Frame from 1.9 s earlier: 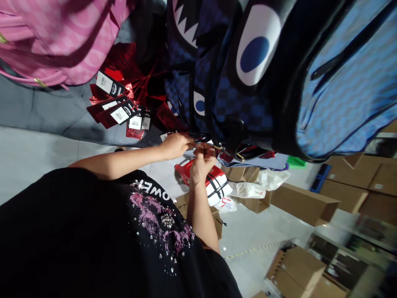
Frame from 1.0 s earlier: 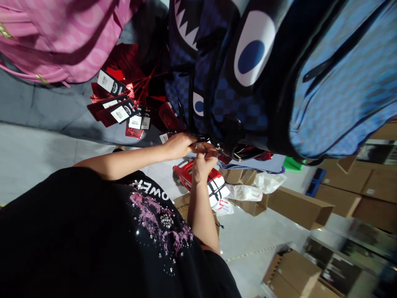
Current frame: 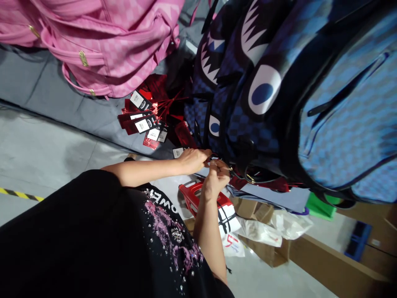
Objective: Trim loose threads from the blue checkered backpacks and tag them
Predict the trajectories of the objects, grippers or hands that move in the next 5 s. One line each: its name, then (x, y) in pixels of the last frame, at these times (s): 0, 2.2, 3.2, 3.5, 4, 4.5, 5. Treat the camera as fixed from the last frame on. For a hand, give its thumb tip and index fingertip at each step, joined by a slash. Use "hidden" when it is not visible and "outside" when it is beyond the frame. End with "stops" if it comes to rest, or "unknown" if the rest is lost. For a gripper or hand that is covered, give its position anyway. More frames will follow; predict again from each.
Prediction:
red and black hang tag with string: hidden hidden hidden hidden (135, 111) (188, 149) (197, 158)

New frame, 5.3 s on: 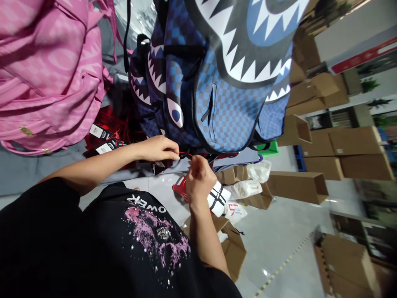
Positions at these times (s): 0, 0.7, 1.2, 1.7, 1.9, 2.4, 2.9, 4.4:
red and black hang tag with string: (161, 166) (159, 157) (166, 158) hidden hidden hidden (174, 162) (175, 164)
left hand: (177, 156)/(174, 159) (169, 151)/(169, 149) (180, 156)/(182, 156) (179, 159)/(178, 162) (177, 159)/(176, 162) (175, 157)/(172, 159) (174, 158)/(176, 162) (174, 156)/(176, 158)
right hand: (195, 160)/(191, 157) (183, 165)/(182, 167) (187, 154)/(185, 158) (184, 156)/(184, 158) (184, 157)/(183, 160) (183, 157)/(182, 161) (184, 157)/(182, 160) (186, 155)/(184, 159)

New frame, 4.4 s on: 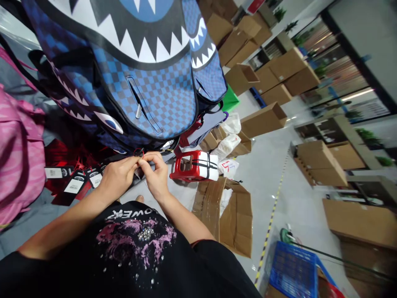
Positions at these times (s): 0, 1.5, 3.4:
red and black hang tag with string: (139, 171) (145, 188) hidden
right hand: (142, 159)/(143, 163) (131, 165)/(132, 164) (210, 127)/(209, 127)

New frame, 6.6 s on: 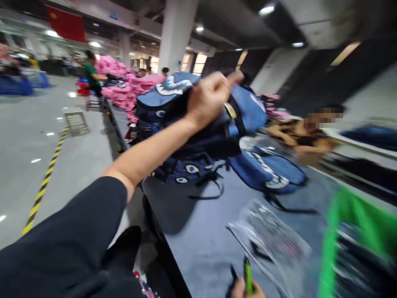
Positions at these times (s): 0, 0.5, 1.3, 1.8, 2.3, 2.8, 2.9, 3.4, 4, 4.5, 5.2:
blue checkered shark backpack: (223, 120) (207, 169) (184, 237) (199, 242) (207, 237) (204, 227) (203, 227) (205, 223) (204, 222) stops
lime green pen-shaped tool: hidden hidden (243, 240) outside (240, 275) outside outside (245, 284) (244, 282) (246, 278) (247, 280)

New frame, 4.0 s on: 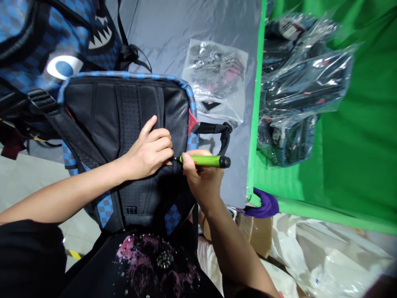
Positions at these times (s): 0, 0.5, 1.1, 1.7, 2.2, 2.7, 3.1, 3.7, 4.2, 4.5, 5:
blue checkered shark backpack: (130, 153) (129, 148) (130, 149) (126, 163) (152, 270) (140, 247) (152, 209) (154, 205) (157, 200) (158, 200) (153, 200)
lime green pen-shaped tool: (204, 161) (205, 156) (206, 156) (216, 175) (244, 297) (164, 233) (154, 233) (176, 182) (168, 121) (171, 120) (172, 172)
left hand: (172, 157)/(169, 156) (173, 157)/(170, 157) (173, 156)/(171, 156) (170, 168)/(161, 159) (180, 233)/(154, 207) (121, 189)/(126, 169) (150, 158)/(162, 106) (151, 150)/(164, 106) (154, 145)/(156, 105) (153, 148)/(160, 107) (148, 147)/(156, 108)
right hand: (186, 153)/(185, 159) (186, 151)/(185, 159) (186, 151)/(185, 158) (185, 166)/(185, 174) (216, 263)/(186, 255) (153, 203)/(124, 218) (152, 223)/(131, 219) (167, 184)/(156, 171) (154, 152)/(155, 116) (162, 150)/(160, 116) (175, 175)/(158, 169)

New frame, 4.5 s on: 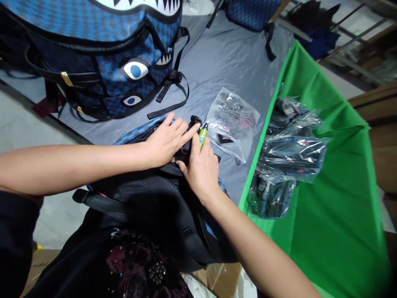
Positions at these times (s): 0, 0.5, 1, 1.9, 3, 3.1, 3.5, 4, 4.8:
blue checkered shark backpack: (166, 199) (164, 197) (160, 196) (159, 195) (156, 193) (156, 193) (157, 192) (157, 192) (158, 206)
lime green pen-shaped tool: (202, 138) (198, 177) (184, 168) (180, 167) (179, 167) (180, 168) (181, 169) (180, 169) (181, 179)
left hand: (177, 154)/(199, 126) (174, 151)/(197, 125) (176, 147)/(196, 124) (178, 145)/(196, 125) (178, 144)/(194, 126) (178, 144)/(194, 126) (176, 144)/(194, 126) (174, 144)/(191, 125) (143, 156)/(170, 113)
right hand: (183, 158)/(195, 132) (199, 180)/(187, 171) (194, 173)/(178, 168) (198, 178)/(178, 168) (194, 178)/(178, 167) (193, 178)/(178, 168) (194, 178)/(178, 168) (191, 179)/(176, 167) (181, 185)/(183, 165)

